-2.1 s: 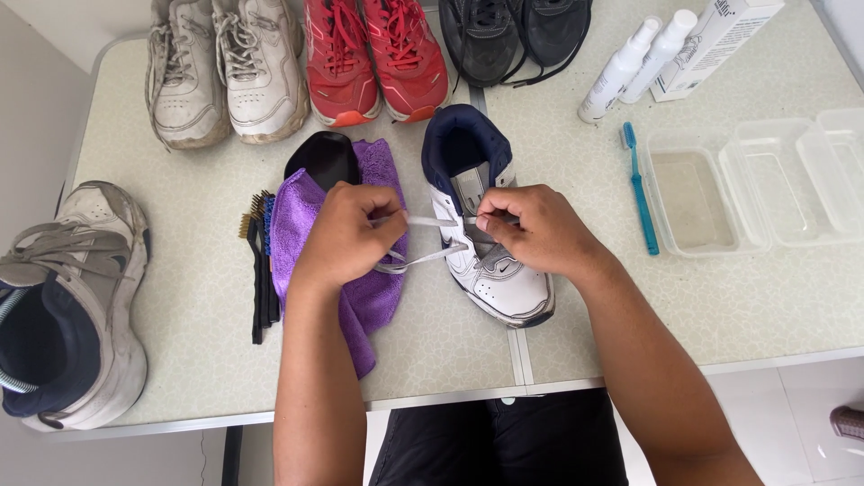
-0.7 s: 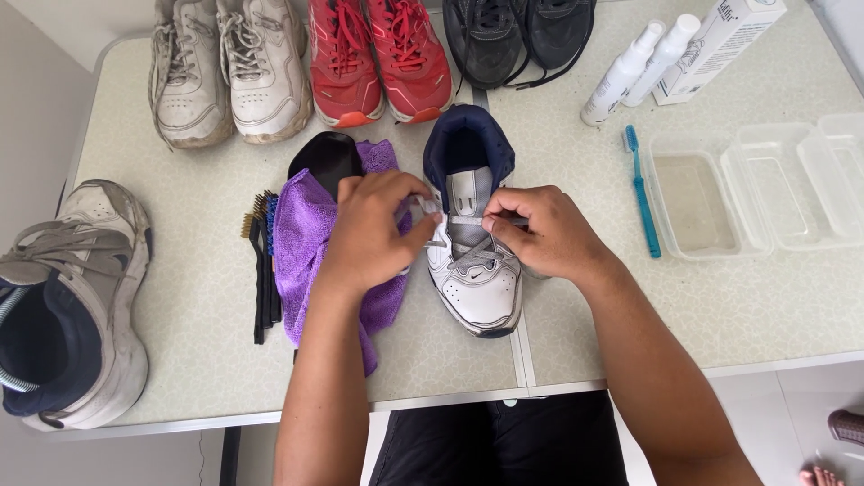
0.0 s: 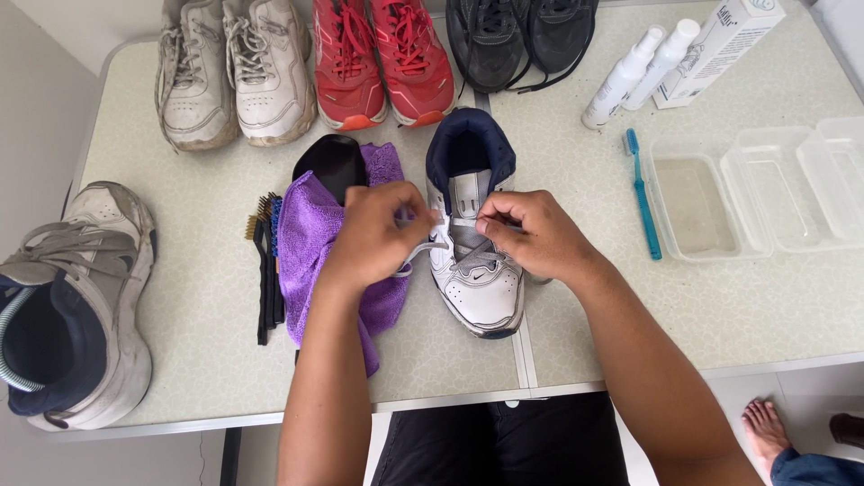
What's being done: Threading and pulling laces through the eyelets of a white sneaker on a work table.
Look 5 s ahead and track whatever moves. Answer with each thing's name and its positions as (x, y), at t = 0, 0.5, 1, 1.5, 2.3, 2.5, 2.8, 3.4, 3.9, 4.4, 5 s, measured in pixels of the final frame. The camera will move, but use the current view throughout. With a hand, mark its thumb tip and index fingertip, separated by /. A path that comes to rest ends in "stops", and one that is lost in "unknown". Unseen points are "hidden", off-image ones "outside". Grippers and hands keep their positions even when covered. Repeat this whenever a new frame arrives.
grey shoelace: (456, 224) (449, 221) (450, 226) (443, 223) (437, 221) (454, 227) (446, 231) (453, 229) (435, 216) (456, 220) (458, 222)
left hand: (430, 220)/(434, 223) (412, 216)/(420, 233) (435, 219)/(439, 226) (430, 202)/(430, 196) (408, 202)/(408, 207) (444, 216)/(437, 219) (429, 216)/(429, 227) (450, 224)/(440, 225) (389, 189)/(385, 198) (436, 214)/(434, 225) (436, 212)/(433, 224)
right hand: (482, 225)/(484, 237) (482, 223)/(484, 236) (481, 224)/(484, 235) (480, 222)/(482, 234) (477, 219)/(479, 228) (468, 216)/(475, 227) (466, 224)/(471, 225) (458, 237)/(463, 227) (472, 224)/(473, 231) (480, 225)/(468, 167) (483, 234)/(474, 209)

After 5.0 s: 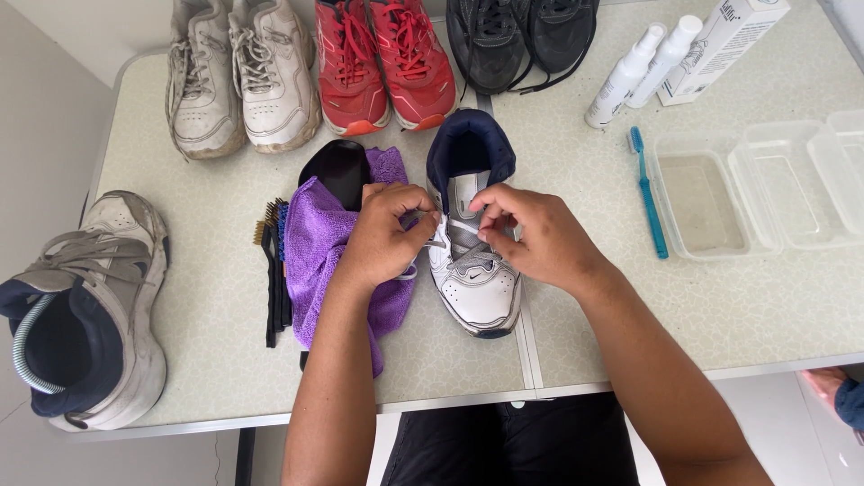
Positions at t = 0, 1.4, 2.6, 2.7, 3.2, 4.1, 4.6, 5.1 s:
grey shoelace: (459, 225) (452, 227) (450, 226) (450, 226) (449, 228) (445, 219) (439, 222) (445, 219)
left hand: (437, 216)/(435, 227) (454, 223)/(450, 216) (441, 214)/(445, 213) (442, 215)/(443, 215) (444, 216)/(439, 221) (437, 203)/(437, 212) (441, 209)/(441, 213) (441, 208)/(442, 207)
right hand: (484, 236)/(474, 212) (464, 220)/(466, 217) (460, 210)/(463, 218) (459, 210)/(463, 218) (457, 209)/(461, 216) (455, 210)/(456, 208) (458, 208)/(456, 221) (464, 206)/(458, 211)

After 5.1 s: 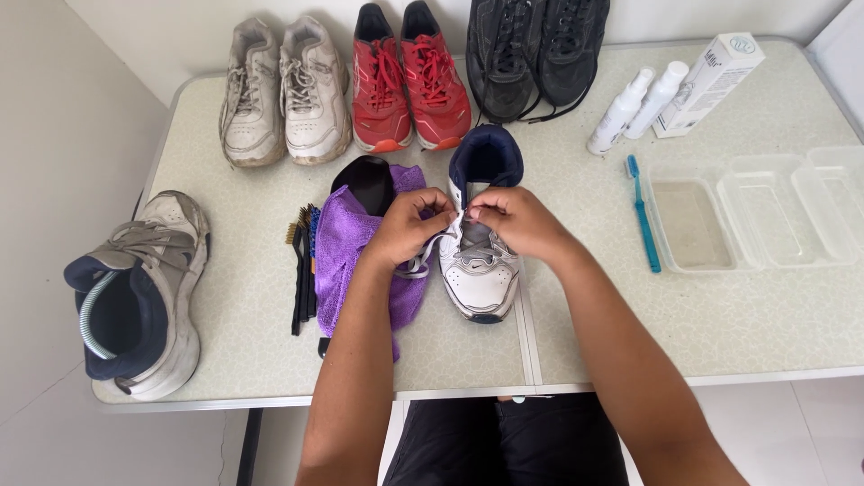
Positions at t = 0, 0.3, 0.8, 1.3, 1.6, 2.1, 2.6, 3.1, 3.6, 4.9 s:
grey shoelace: (456, 227) (456, 225) (457, 224) (456, 227) (468, 223) (467, 223) (440, 210) (475, 212) (538, 190) (485, 182)
left hand: (453, 217)/(454, 216) (450, 218)/(453, 215) (449, 216)/(452, 217) (453, 215)/(449, 215) (452, 215)/(448, 221) (449, 217)/(448, 222) (436, 210)/(441, 206) (464, 217)/(473, 213) (447, 229)/(443, 232) (417, 204)/(412, 214)
right hand: (474, 215)/(468, 220) (463, 218)/(462, 221) (464, 220)/(465, 220) (464, 218)/(463, 217) (483, 202)/(480, 196) (483, 204)/(481, 205) (441, 237)/(450, 234) (480, 187)/(475, 202) (667, 114)/(626, 112) (564, 145)/(527, 158)

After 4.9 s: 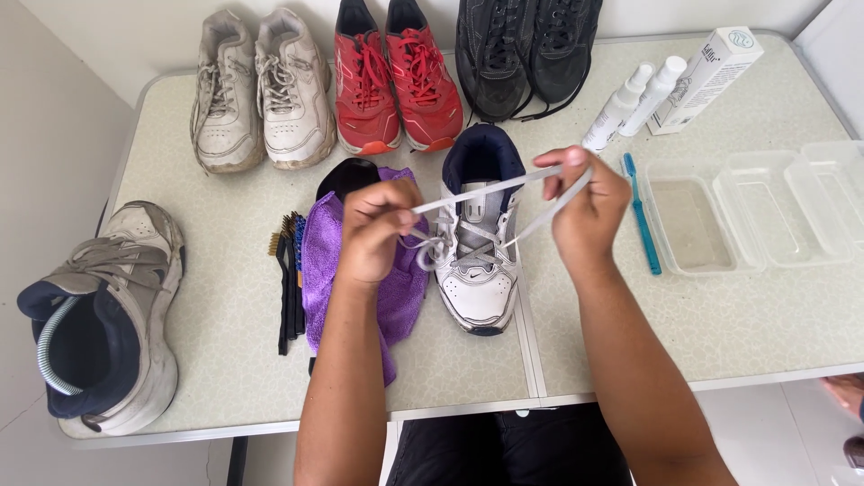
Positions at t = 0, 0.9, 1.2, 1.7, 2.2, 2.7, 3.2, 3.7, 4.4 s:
grey shoelace: (489, 190) (499, 201) (474, 207) (476, 232) (490, 224) (494, 233) stops
left hand: (416, 215)/(411, 225) (481, 222)/(486, 201) (455, 219)/(460, 205) (479, 215)/(485, 210) (489, 209)/(495, 214) (483, 222)/(492, 218) (490, 221)/(502, 218) (493, 221)/(504, 219) (487, 222)/(493, 224)
right hand: (575, 150)/(533, 163) (480, 191)/(482, 217) (497, 183)/(506, 209) (476, 196)/(480, 223) (505, 181)/(496, 206) (516, 227)/(501, 205) (505, 228)/(499, 208) (507, 228)/(518, 205) (502, 224)/(506, 231)

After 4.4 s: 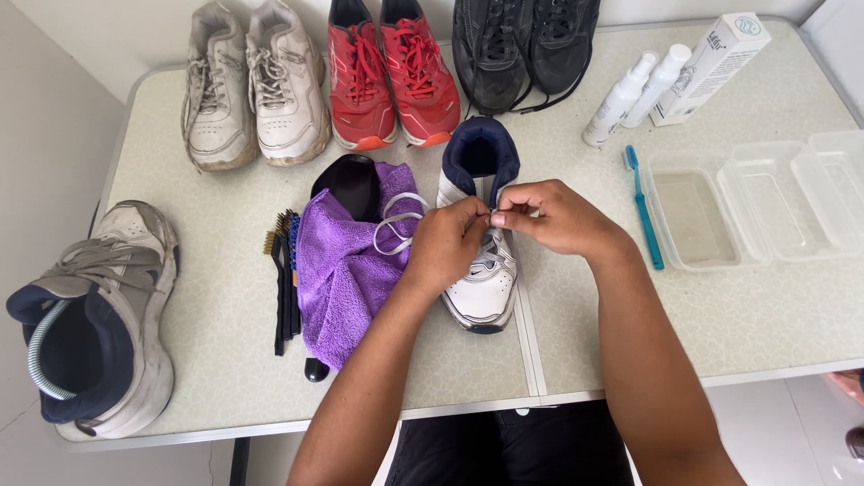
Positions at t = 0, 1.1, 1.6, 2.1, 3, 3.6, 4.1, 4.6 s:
grey shoelace: (490, 229) (473, 223) (491, 231) (495, 230) (468, 220) (453, 210) (458, 217) (462, 217)
left hand: (483, 217)/(490, 219) (449, 214)/(466, 214) (479, 226)/(488, 220) (483, 215)/(483, 213) (420, 201)/(425, 213) (356, 202)/(364, 175) (385, 202)/(378, 163) (376, 212)/(357, 157)
right hand: (499, 219)/(503, 226) (503, 213)/(505, 222) (497, 215)/(506, 226) (508, 213)/(511, 225) (524, 207)/(536, 221) (541, 198)/(561, 207) (509, 214)/(515, 219) (540, 198)/(541, 207)

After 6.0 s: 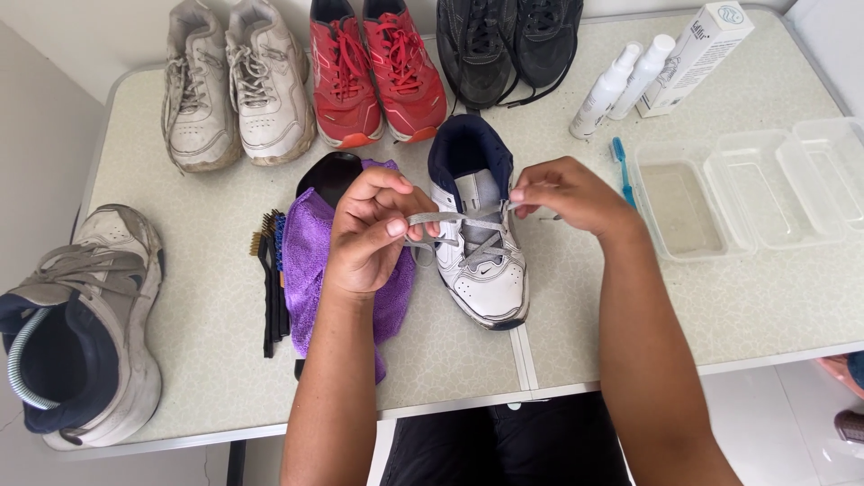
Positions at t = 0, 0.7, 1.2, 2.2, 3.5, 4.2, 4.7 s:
grey shoelace: (462, 219) (472, 216) (473, 217) (486, 214) stops
left hand: (402, 228)/(404, 190) (432, 228)/(437, 195) (432, 227)/(436, 199) (464, 231)/(473, 203) (457, 230)/(472, 201) (448, 207)/(471, 199) (444, 209)/(465, 203)
right hand: (515, 199)/(521, 210) (532, 182)/(535, 194) (512, 205)/(514, 218) (518, 209)/(517, 199) (515, 215)/(514, 205) (516, 206)/(515, 212) (513, 204)/(516, 209)

